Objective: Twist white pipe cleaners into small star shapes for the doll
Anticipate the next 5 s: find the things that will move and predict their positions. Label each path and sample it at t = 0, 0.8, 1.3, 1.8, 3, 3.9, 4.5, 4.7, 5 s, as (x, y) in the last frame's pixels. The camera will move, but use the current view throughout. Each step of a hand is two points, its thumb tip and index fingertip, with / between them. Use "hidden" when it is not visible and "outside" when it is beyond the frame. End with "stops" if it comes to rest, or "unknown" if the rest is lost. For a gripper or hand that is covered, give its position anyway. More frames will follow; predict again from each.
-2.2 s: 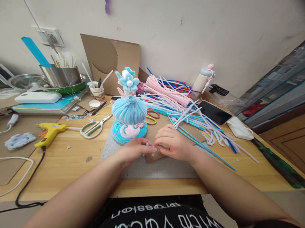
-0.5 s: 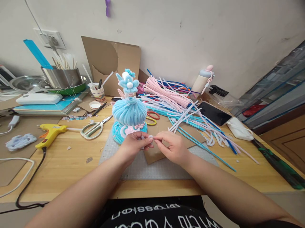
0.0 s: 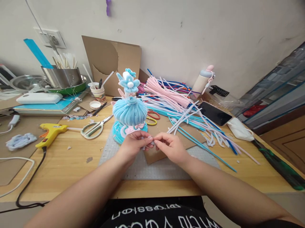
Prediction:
white pipe cleaner star: (151, 141) (149, 144) (152, 148) (153, 149) (163, 155) (164, 155) (164, 152) (167, 157) (170, 165)
red and yellow handled scissors: (151, 117) (151, 117) (151, 117) (151, 117) (151, 117) (151, 117) (154, 114) (179, 122) (206, 172)
left hand: (155, 138)/(151, 138) (155, 136)/(151, 140) (152, 135)/(151, 140) (154, 137)/(152, 138) (158, 145)/(159, 145) (157, 146)/(157, 148) (158, 145)/(156, 146) (161, 148)/(158, 149) (164, 153)/(160, 152)
right hand: (154, 141)/(153, 144) (151, 143)/(153, 144) (154, 140)/(156, 142) (156, 139)/(156, 143) (159, 145)/(162, 149) (155, 121)/(153, 121) (153, 120)/(159, 122) (169, 129)/(171, 128) (188, 166)/(191, 170)

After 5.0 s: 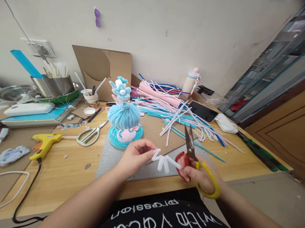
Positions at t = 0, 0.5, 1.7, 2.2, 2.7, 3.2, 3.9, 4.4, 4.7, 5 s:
white pipe cleaner star: (164, 161) (165, 167) (169, 172) (169, 167) (157, 154) (156, 150) (154, 154) (151, 136) (151, 137) (150, 140)
red and yellow handled scissors: (194, 163) (174, 165) (169, 163) (174, 142) (166, 128) stops
left hand: (158, 151)/(155, 151) (158, 156)/(155, 155) (160, 159)/(158, 160) (160, 155)/(159, 156) (152, 145)/(156, 144) (150, 140)/(150, 142) (151, 142)/(151, 142) (154, 143)/(153, 141) (153, 141)/(151, 142) (152, 140)/(149, 143)
right hand: (181, 161)/(184, 165) (166, 174)/(175, 166) (165, 169)/(173, 168) (169, 145)/(176, 151) (151, 138)/(157, 147) (152, 140)/(155, 146) (150, 144)/(154, 148) (156, 130)/(156, 133) (155, 132)/(155, 134) (155, 133)/(153, 131)

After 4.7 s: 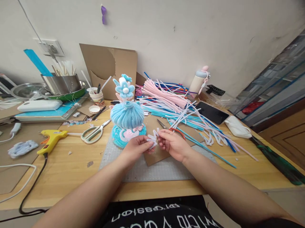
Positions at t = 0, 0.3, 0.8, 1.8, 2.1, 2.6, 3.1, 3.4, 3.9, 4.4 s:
white pipe cleaner star: (154, 138) (153, 141) (155, 147) (155, 144) (156, 148) (155, 150) (154, 150) (155, 150) (155, 151) (156, 146)
left hand: (156, 142)/(154, 143) (154, 141)/(152, 144) (152, 148)/(150, 141) (156, 152)/(159, 151) (152, 152)/(152, 156) (152, 154)/(153, 157) (152, 153)/(154, 157) (153, 153)/(156, 154) (152, 151)/(152, 153) (153, 150)/(153, 152)
right hand: (158, 132)/(159, 135) (158, 134)/(157, 132) (163, 149)/(161, 150) (162, 147)/(163, 149) (163, 150)/(165, 152) (159, 153)/(160, 155) (159, 153)/(157, 155) (161, 152)/(157, 155) (161, 155)/(161, 156) (162, 151)/(162, 153)

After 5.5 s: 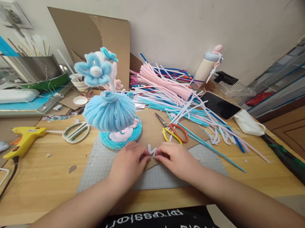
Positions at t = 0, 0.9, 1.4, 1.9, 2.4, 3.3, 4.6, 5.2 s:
white pipe cleaner star: (152, 151) (152, 154) (152, 153) (152, 154) (151, 155) (151, 155) (153, 160) (152, 158)
right hand: (158, 156)/(158, 159) (158, 159)/(158, 162) (158, 158)/(158, 160) (158, 157)/(155, 160) (156, 155)/(152, 154) (156, 156)/(153, 154) (156, 157)/(156, 159) (156, 159)/(154, 157)

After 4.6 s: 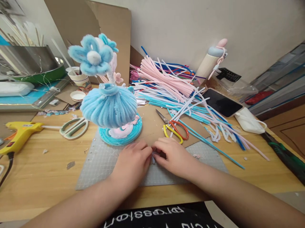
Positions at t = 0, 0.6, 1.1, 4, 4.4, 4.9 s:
white pipe cleaner star: (153, 156) (152, 154) (156, 148) (162, 150) (162, 156) (162, 158)
yellow hot glue gun: (21, 134) (21, 134) (21, 134) hidden (112, 215) (114, 208)
left hand: (148, 154)/(149, 158) (148, 156)/(150, 159) (149, 150)/(151, 151) unknown
right hand: (156, 154)/(157, 155) (156, 156)/(154, 154) (163, 151)/(162, 148) (170, 158)/(170, 160) (170, 166)/(170, 169) (169, 167)/(169, 171)

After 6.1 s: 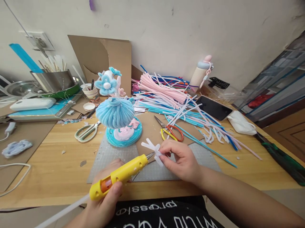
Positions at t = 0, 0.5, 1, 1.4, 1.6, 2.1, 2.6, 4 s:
white pipe cleaner star: (154, 150) (154, 151) (154, 153) (153, 153) (154, 153) (154, 151) (155, 146) (150, 142)
right hand: (160, 157)/(160, 160) (161, 157)/(157, 156) (161, 158)/(156, 157) (161, 158)/(156, 157) (161, 158)/(156, 157) (161, 157)/(157, 156) (161, 151)/(161, 154) (156, 145)/(153, 146)

